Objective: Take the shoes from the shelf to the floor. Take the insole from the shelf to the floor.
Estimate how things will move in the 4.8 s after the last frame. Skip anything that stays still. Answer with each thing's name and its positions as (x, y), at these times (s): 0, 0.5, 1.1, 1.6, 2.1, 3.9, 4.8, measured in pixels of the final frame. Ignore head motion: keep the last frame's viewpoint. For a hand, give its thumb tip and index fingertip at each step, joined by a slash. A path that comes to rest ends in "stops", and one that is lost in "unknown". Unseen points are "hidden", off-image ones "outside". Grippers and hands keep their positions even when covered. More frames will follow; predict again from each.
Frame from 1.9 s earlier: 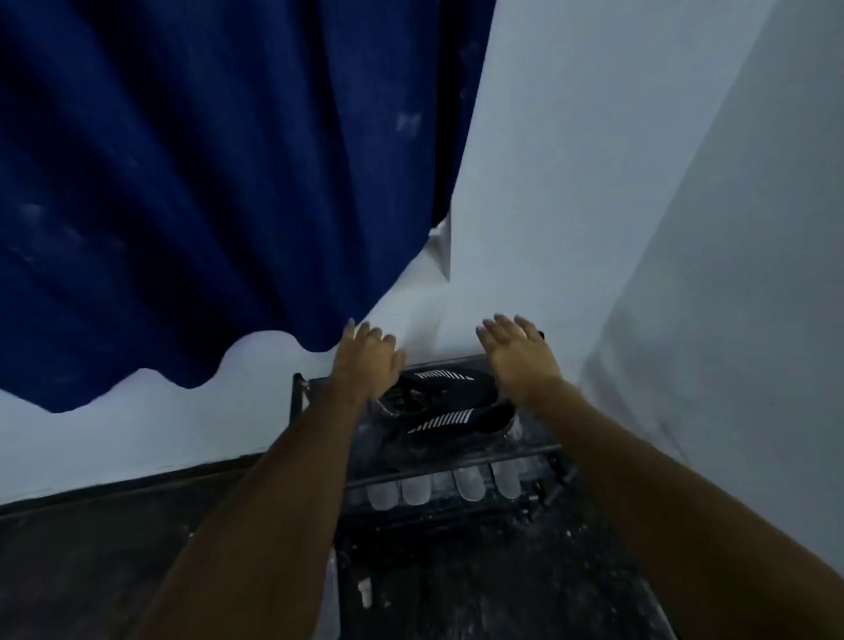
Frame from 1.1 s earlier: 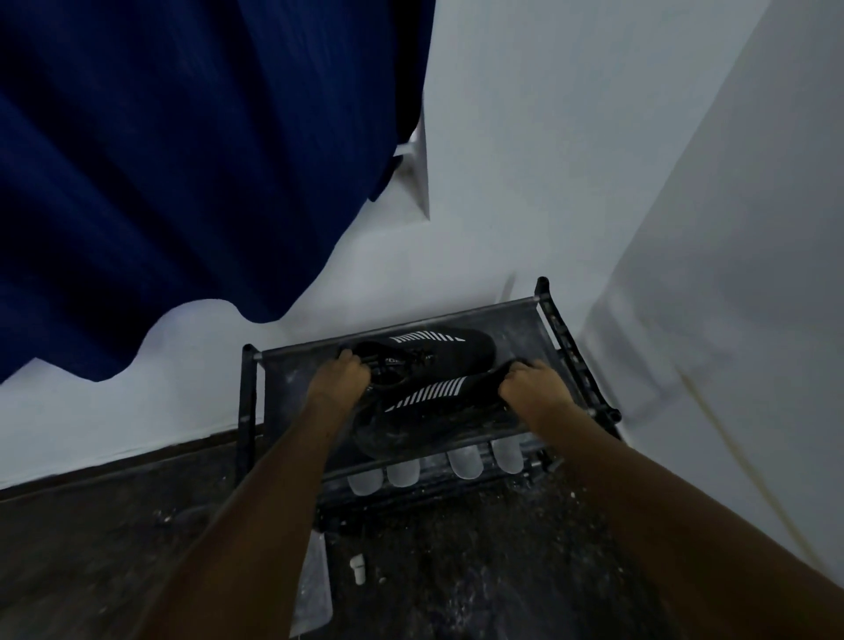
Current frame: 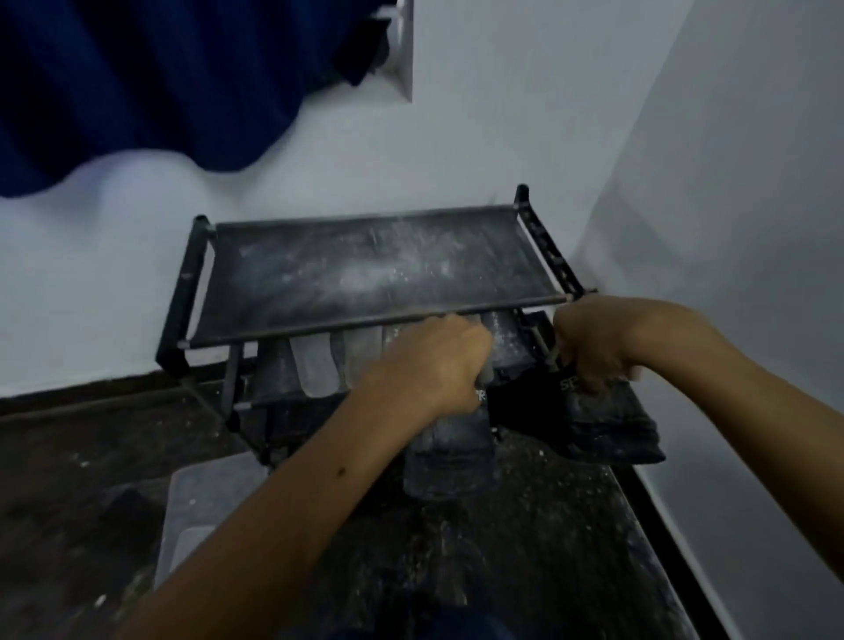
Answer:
black sneaker with white stripes: (451, 442) (516, 541) (568, 522) (564, 540) (558, 534) hidden hidden
black sneaker with white stripes: (587, 420) (605, 531) (608, 528) (607, 540) (600, 533) hidden hidden
grey insole: (314, 364) (314, 364) (314, 364) (314, 364) (314, 364) (312, 353) (305, 532)
grey insole: (363, 354) (363, 354) (363, 354) (363, 354) (363, 354) (354, 347) (378, 541)
left hand: (467, 375)/(471, 373) (538, 497)/(536, 486) (589, 547)/(588, 533) (608, 606)/(602, 600) (590, 592)/(585, 585) (302, 364)/(298, 361) (287, 574)/(293, 565)
right hand: (592, 389)/(585, 360) (619, 513)/(612, 496) (633, 539)/(627, 531) (637, 594)/(628, 590) (614, 585)/(611, 577) (373, 343)/(372, 341) (409, 527)/(401, 526)

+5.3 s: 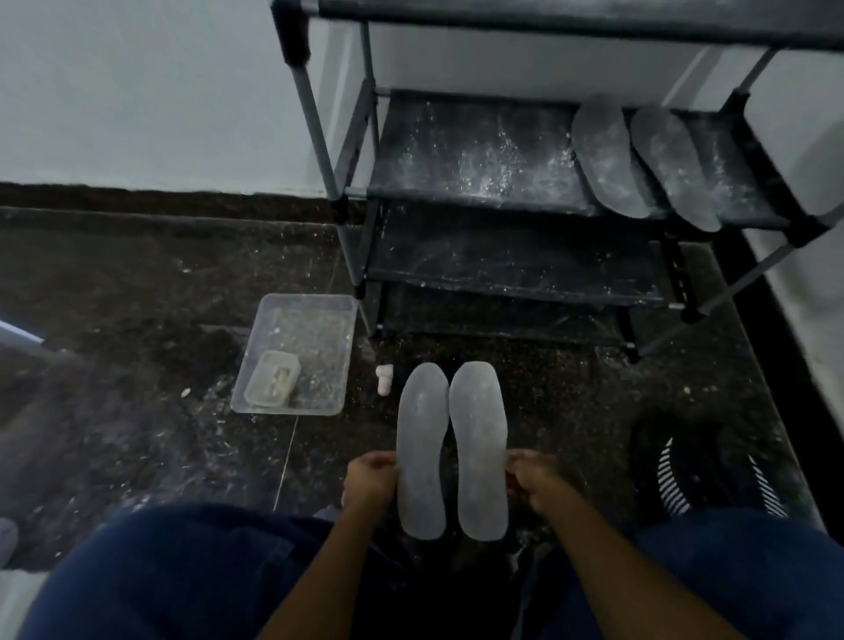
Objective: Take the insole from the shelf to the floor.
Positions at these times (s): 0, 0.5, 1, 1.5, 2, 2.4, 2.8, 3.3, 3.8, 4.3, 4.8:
grey insole: (422, 450) (427, 467) (422, 463) stops
grey insole: (480, 450) (470, 469) (489, 447) stops
grey insole: (607, 157) (607, 157) (607, 157) (607, 157) (606, 159) (608, 158) (581, 248) (538, 411) (529, 474) (525, 471) (524, 451)
grey insole: (675, 166) (675, 166) (675, 166) (675, 166) (678, 168) (679, 166) (675, 240) (608, 411) (587, 480) (576, 451) (576, 451)
left hand: (395, 472)/(402, 463) (403, 478)/(409, 474) (401, 472)/(402, 479) (536, 228)/(547, 235) (606, 176)/(583, 177) (597, 184)/(593, 177) (570, 289)/(569, 278) (524, 453)/(528, 444) (511, 505)/(513, 502) (507, 499)/(509, 498) (378, 367)/(370, 379)
right hand: (508, 466)/(499, 463) (494, 496)/(487, 494) (510, 457)/(512, 480) (818, 222)/(796, 236) (708, 189)/(729, 193) (702, 192)/(715, 190) (696, 286)/(690, 283) (630, 455)/(629, 446) (597, 518)/(596, 520) (611, 519)/(608, 519) (521, 351)/(528, 360)

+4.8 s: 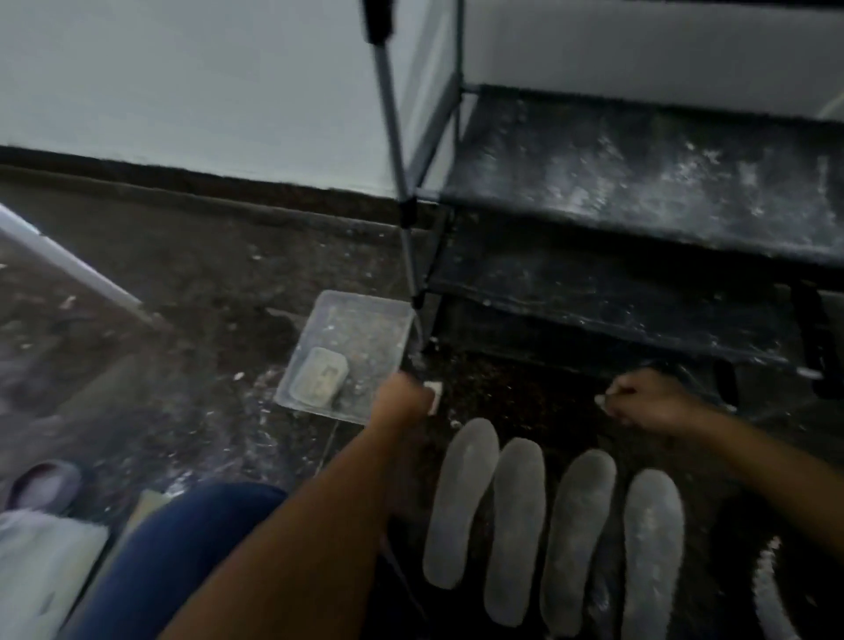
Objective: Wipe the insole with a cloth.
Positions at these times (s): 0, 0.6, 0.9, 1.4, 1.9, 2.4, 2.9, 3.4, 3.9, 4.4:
grey insole: (458, 501) (458, 501) (458, 501) (458, 501) (458, 501) (457, 497) (458, 501) (473, 458) (501, 397) (459, 416)
small off-white cloth: (326, 379) (326, 379) (350, 374) (398, 364) (457, 352) (471, 493) (464, 493) (487, 460) (540, 386) (503, 378)
left hand: (427, 387)/(416, 397) (279, 343)/(286, 365) (274, 353)/(297, 378) (281, 354)/(302, 383) (362, 304)/(360, 328) (451, 446)/(443, 459) (453, 484)/(437, 483) (446, 440)/(445, 448) (447, 368)/(476, 389) (336, 235)/(466, 270)
right hand: (596, 398)/(603, 411) (324, 380)/(323, 380) (316, 399)/(310, 380) (310, 387)/(317, 375) (443, 355)/(448, 351) (470, 480)/(472, 485) (458, 479)/(464, 502) (481, 452)/(482, 469) (523, 377)/(515, 395) (465, 366)/(456, 379)

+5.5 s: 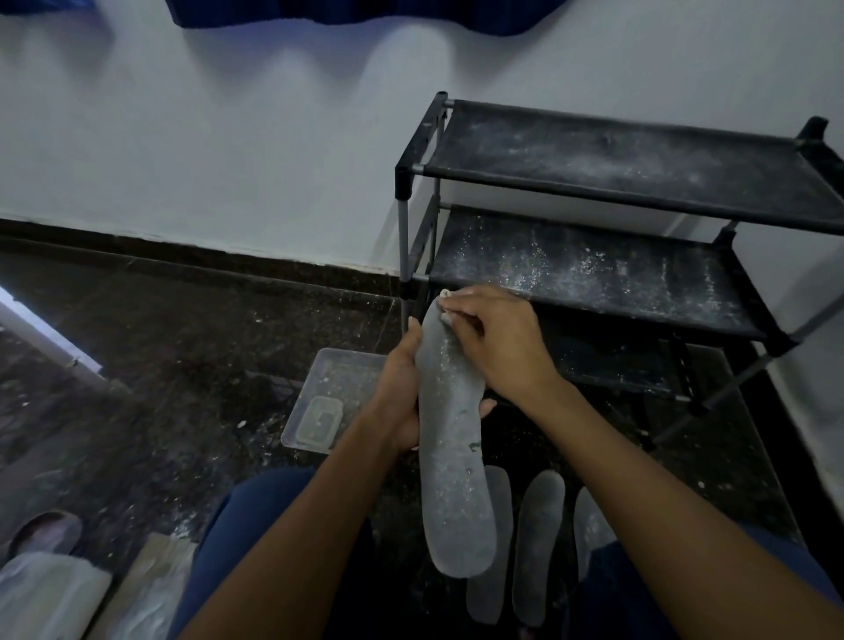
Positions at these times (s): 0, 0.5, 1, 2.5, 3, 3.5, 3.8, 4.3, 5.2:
small off-white cloth: (446, 296) (460, 297) (440, 313) (435, 322) (449, 312) (468, 303) (462, 309) (451, 321) (473, 334)
left hand: (419, 315)/(480, 337) (429, 319)/(496, 353) (427, 322)/(491, 355) (388, 313)/(485, 342) (382, 309)/(484, 338) (391, 313)/(494, 338) (389, 313)/(488, 338) (383, 313)/(489, 344) (386, 316)/(487, 346)
right hand: (449, 313)/(440, 300) (472, 314)/(457, 305) (458, 335)/(439, 320) (455, 349)/(435, 328) (464, 342)/(449, 316) (484, 330)/(468, 314) (480, 343)/(462, 321) (473, 350)/(453, 334) (491, 335)/(474, 334)

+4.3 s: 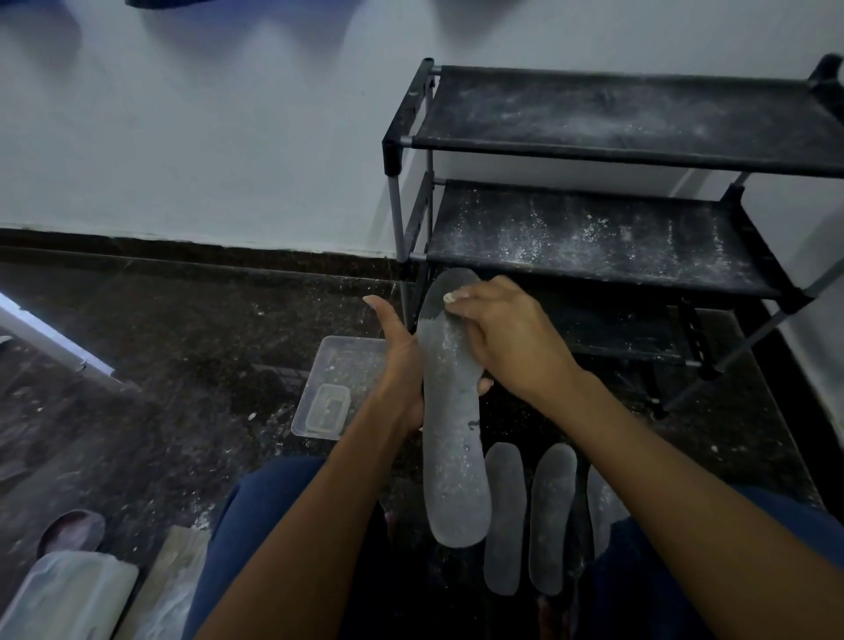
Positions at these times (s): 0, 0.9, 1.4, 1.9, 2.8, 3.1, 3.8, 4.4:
grey insole: (452, 408) (454, 406) (452, 399) (458, 406) (458, 413) (451, 411) (450, 394) (449, 391)
small off-white cloth: (450, 298) (473, 311) (473, 327) (462, 291) (419, 327) (419, 330) (451, 297) (447, 303)
left hand: (378, 294)/(490, 319) (382, 297)/(488, 321) (375, 292)/(473, 312) (387, 294)/(483, 312) (383, 290)/(482, 319) (384, 291)/(480, 321) (405, 290)/(484, 318) (418, 295)/(479, 318)
right hand: (474, 326)/(452, 311) (491, 309)/(474, 310) (484, 323)/(475, 330) (476, 312)/(461, 300) (446, 339)/(420, 329) (447, 341)/(422, 332) (466, 321)/(450, 309) (459, 327)/(443, 319)

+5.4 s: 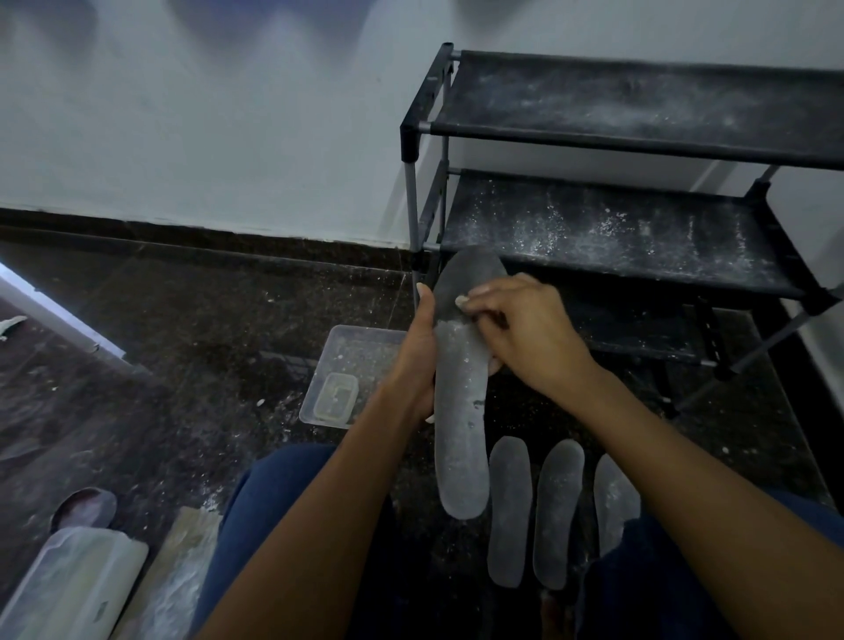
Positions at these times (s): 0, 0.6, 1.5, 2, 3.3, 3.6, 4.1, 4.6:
grey insole: (462, 381) (464, 382) (465, 375) (470, 369) (460, 363) (462, 363) (469, 371) (467, 371)
small off-white cloth: (462, 302) (479, 284) (483, 312) (498, 291) (494, 311) (498, 284) (469, 301) (459, 300)
left hand: (429, 284)/(496, 310) (427, 285)/(494, 310) (430, 284)/(496, 309) (428, 283)/(496, 305) (406, 278)/(471, 293) (406, 280)/(482, 292) (419, 280)/(493, 301) (422, 281)/(492, 302)
right hand: (483, 315)/(463, 302) (495, 296)/(478, 288) (486, 314)/(484, 311) (501, 296)/(496, 302) (493, 307)/(493, 301) (505, 274)/(498, 261) (472, 304)/(469, 296) (465, 299)/(462, 293)

